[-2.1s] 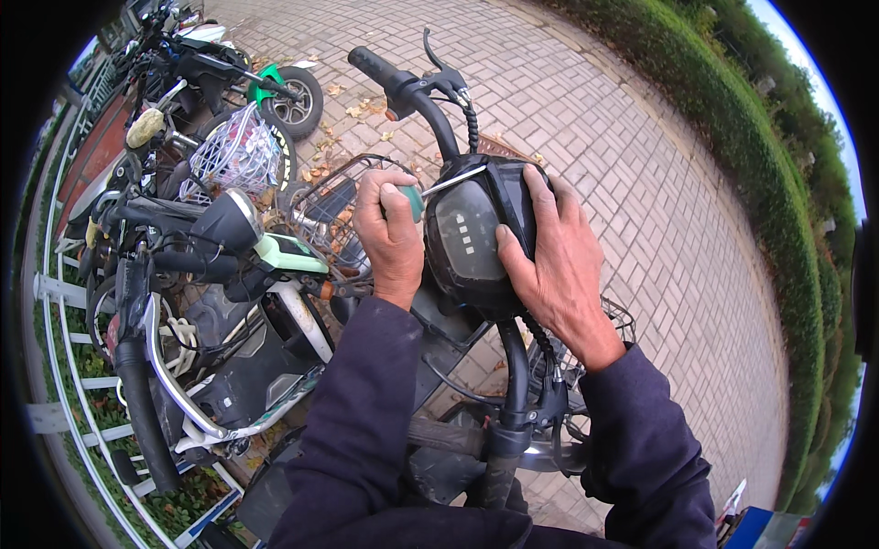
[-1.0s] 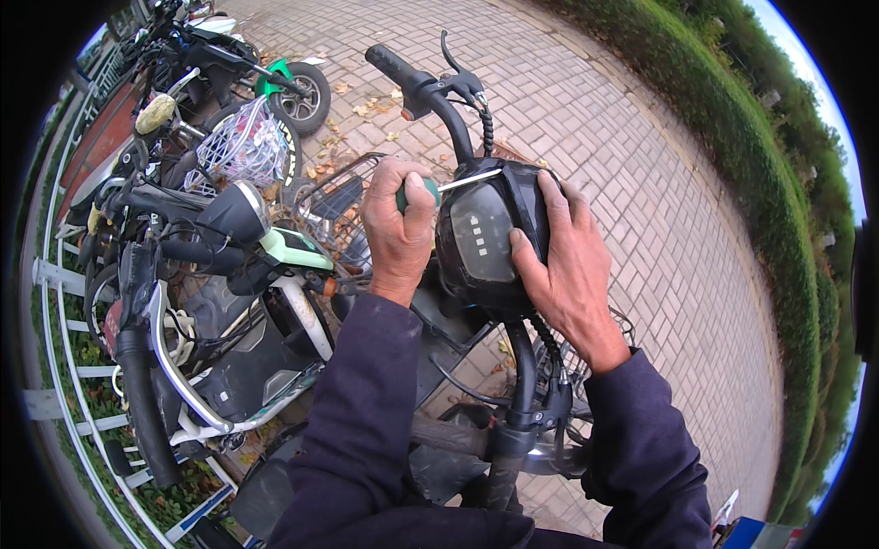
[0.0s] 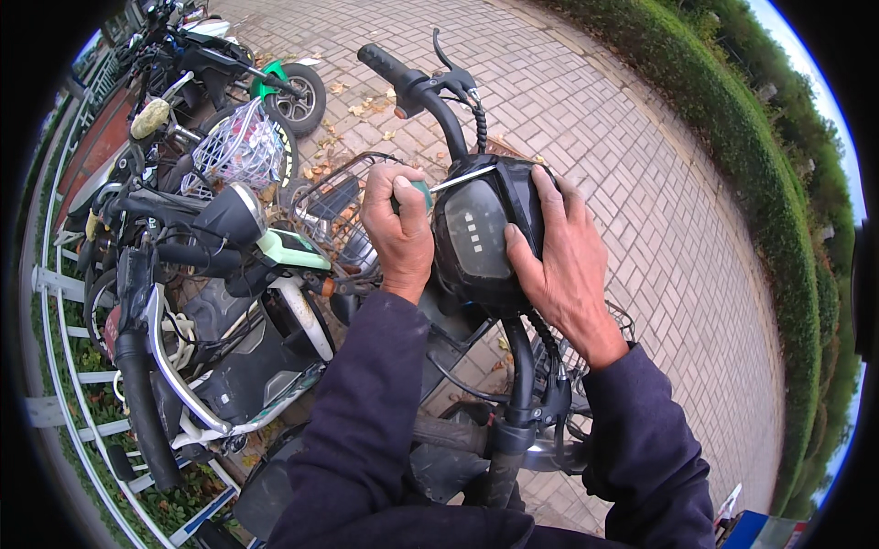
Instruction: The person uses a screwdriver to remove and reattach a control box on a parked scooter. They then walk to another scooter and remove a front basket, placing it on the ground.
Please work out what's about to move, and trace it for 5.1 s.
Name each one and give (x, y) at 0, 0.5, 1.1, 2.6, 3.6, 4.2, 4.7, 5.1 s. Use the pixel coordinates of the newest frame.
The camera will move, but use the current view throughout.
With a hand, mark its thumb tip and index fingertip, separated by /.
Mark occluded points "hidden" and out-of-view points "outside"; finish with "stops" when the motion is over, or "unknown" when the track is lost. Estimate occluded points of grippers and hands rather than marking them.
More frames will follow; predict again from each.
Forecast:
green-handled screwdriver: (430, 191) (429, 189) (429, 189) (316, 360) (344, 538) (356, 532) (356, 540) (359, 540)
left hand: (405, 179)/(415, 179) (381, 146)/(418, 169) (394, 166)/(412, 178) (289, 345)/(312, 349) (346, 530)/(338, 531) (356, 526)/(345, 527) (356, 534)/(347, 535) (358, 537)/(350, 538)
right hand: (511, 234)/(546, 171) (509, 234)/(544, 169) (509, 232)/(544, 170) (514, 524)/(503, 505) (533, 487)/(528, 484) (544, 494)/(540, 492) (529, 490)/(530, 491) (507, 464)/(508, 464)

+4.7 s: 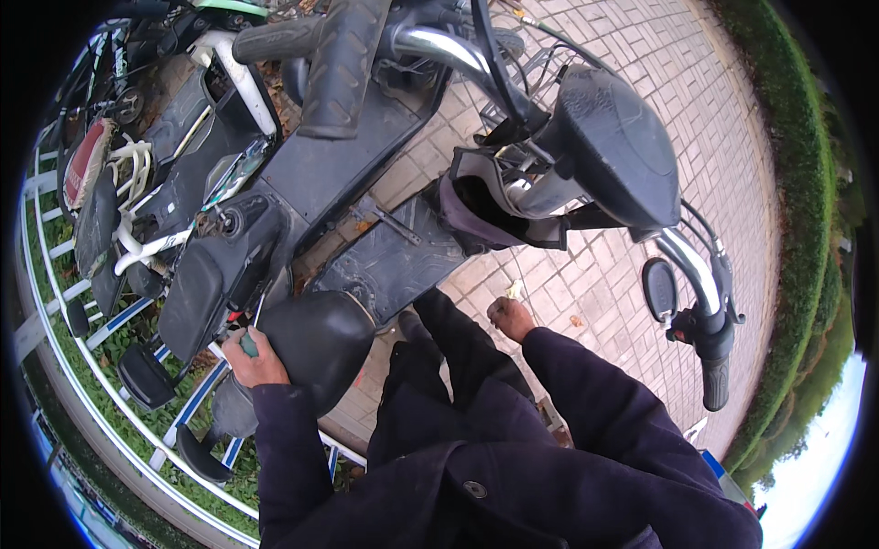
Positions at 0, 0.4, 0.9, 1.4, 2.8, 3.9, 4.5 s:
green-handled screwdriver: (251, 338) (252, 336) (253, 342) (257, 336) (392, 413) (324, 413) (327, 422)
left hand: (251, 328)/(242, 330) (250, 331)/(242, 332) (252, 340)/(244, 339) (256, 333)/(247, 333) (379, 397)/(385, 393) (292, 396)/(309, 394) (298, 405)/(315, 402)
right hand: (489, 312)/(492, 316) (468, 275)/(470, 277) (439, 248)/(443, 241) (439, 275)/(444, 272) (394, 411)/(395, 396) (411, 395)/(417, 390) (400, 403)/(406, 396)

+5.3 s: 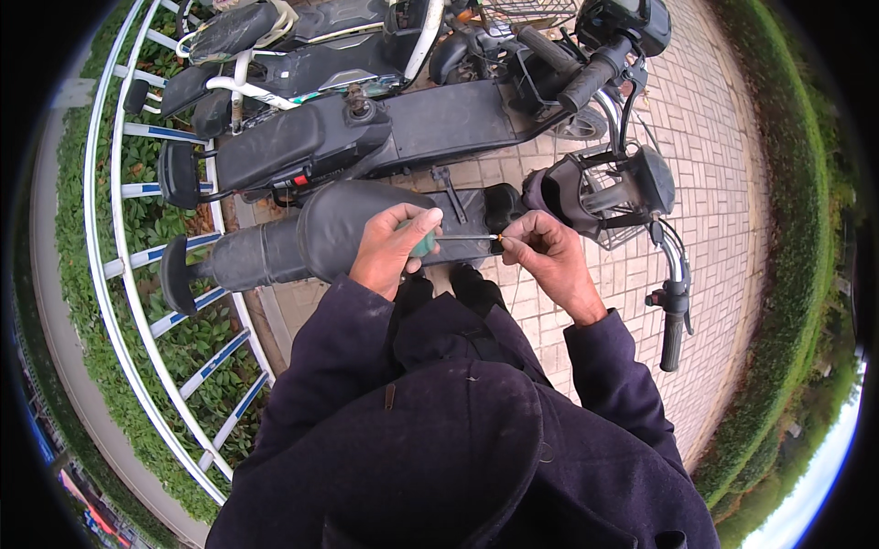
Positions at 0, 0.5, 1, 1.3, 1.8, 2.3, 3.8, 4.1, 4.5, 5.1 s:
green-handled screwdriver: (435, 240) (434, 236) (436, 229) (433, 221) (447, 189) (512, 109) (601, 7) (604, 6) (607, 5) (598, 7)
small brass screw: (500, 237) (495, 229) (491, 218) (483, 208) (502, 165) (586, 82) (640, 18) stops
left hand: (439, 212)/(433, 222) (434, 214)/(431, 219) (429, 208)/(430, 216) (425, 201)/(422, 208) (432, 176)/(447, 180) (500, 97)/(515, 98) (603, 5)/(601, 7) (607, 4)/(605, 7) (608, 4)/(605, 7) outside/(583, 1)
right hand: (505, 243)/(511, 242) (501, 228)/(502, 229) (496, 219)/(495, 215) (488, 210)/(487, 210) (510, 165)/(504, 163) (595, 78)/(585, 79) (669, 19)/(667, 15) (669, 20)/(667, 14) stops

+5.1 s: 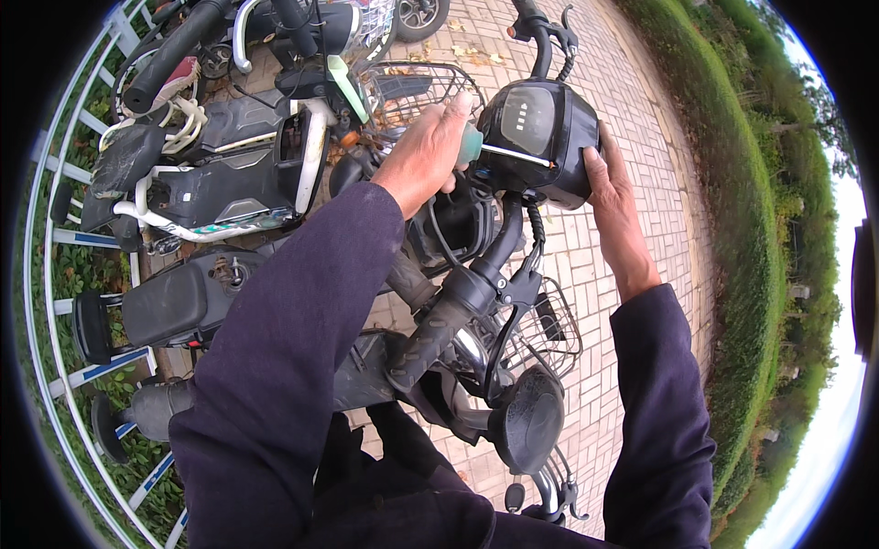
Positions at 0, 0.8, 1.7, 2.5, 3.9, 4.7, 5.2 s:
left hand: (468, 95)/(466, 136) (464, 100)/(467, 130) (448, 117)/(463, 145) (468, 104)/(467, 127) (468, 104)/(478, 104) (471, 102)/(480, 96) (474, 100)/(474, 113)
right hand: (589, 149)/(595, 127) (582, 150)/(587, 129) (579, 154)/(589, 128) (576, 153)/(589, 128) (568, 151)/(586, 126) stops

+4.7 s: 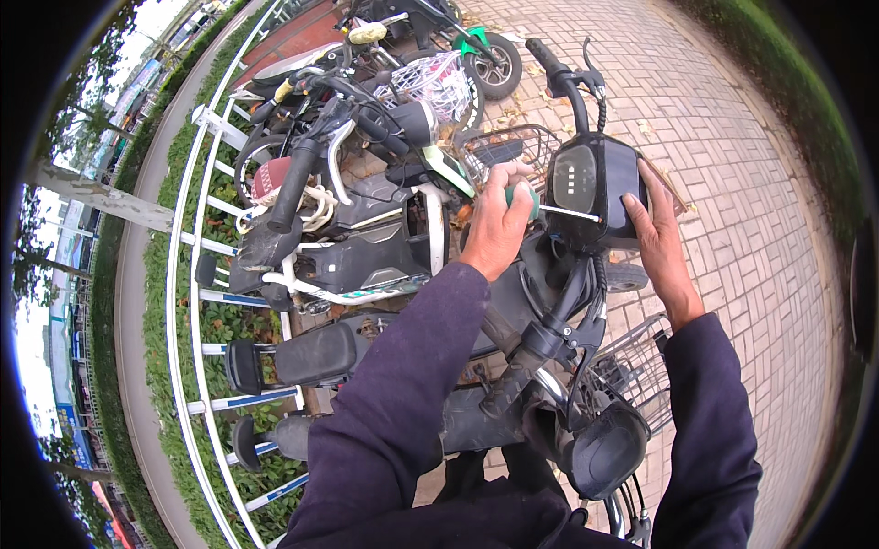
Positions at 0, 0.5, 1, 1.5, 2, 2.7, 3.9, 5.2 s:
left hand: (522, 183)/(530, 175) (527, 179)/(534, 187) (526, 176)/(525, 208) (521, 175)/(527, 200) (518, 175)/(531, 179) (533, 184)/(529, 189) (527, 164)/(533, 193) (529, 167)/(541, 201)

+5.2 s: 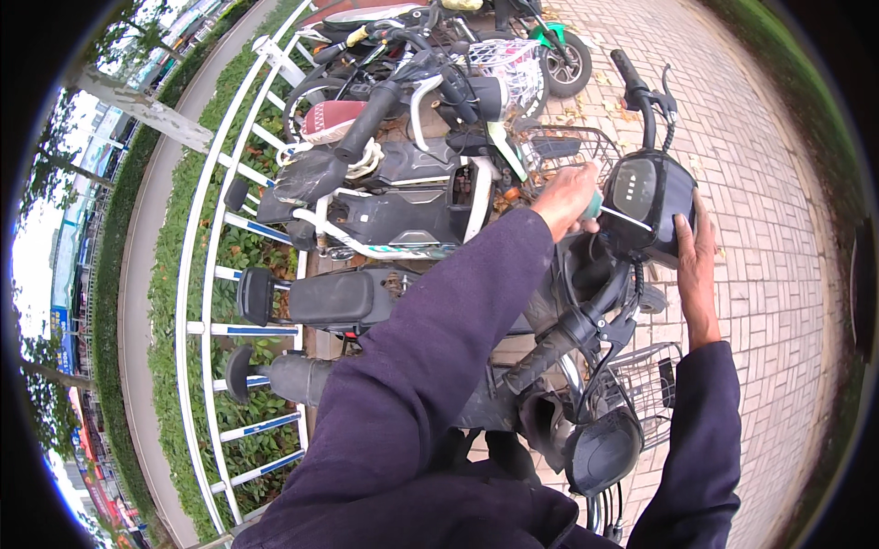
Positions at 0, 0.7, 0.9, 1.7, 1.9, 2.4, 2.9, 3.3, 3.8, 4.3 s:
left hand: (594, 166)/(597, 200) (580, 161)/(592, 190) (590, 168)/(589, 201) (585, 163)/(593, 184) (587, 173)/(595, 175) (588, 173)/(592, 198) (592, 181)/(594, 179) (598, 172)/(598, 186) (601, 181)/(599, 168) (594, 170)/(594, 197)
right hand: (680, 218)/(694, 192) (669, 216)/(690, 191) (668, 215)/(690, 190) (668, 214)/(689, 190) (668, 214)/(688, 190) (664, 218)/(690, 190) (661, 222)/(691, 189) (648, 255)/(692, 192) stops

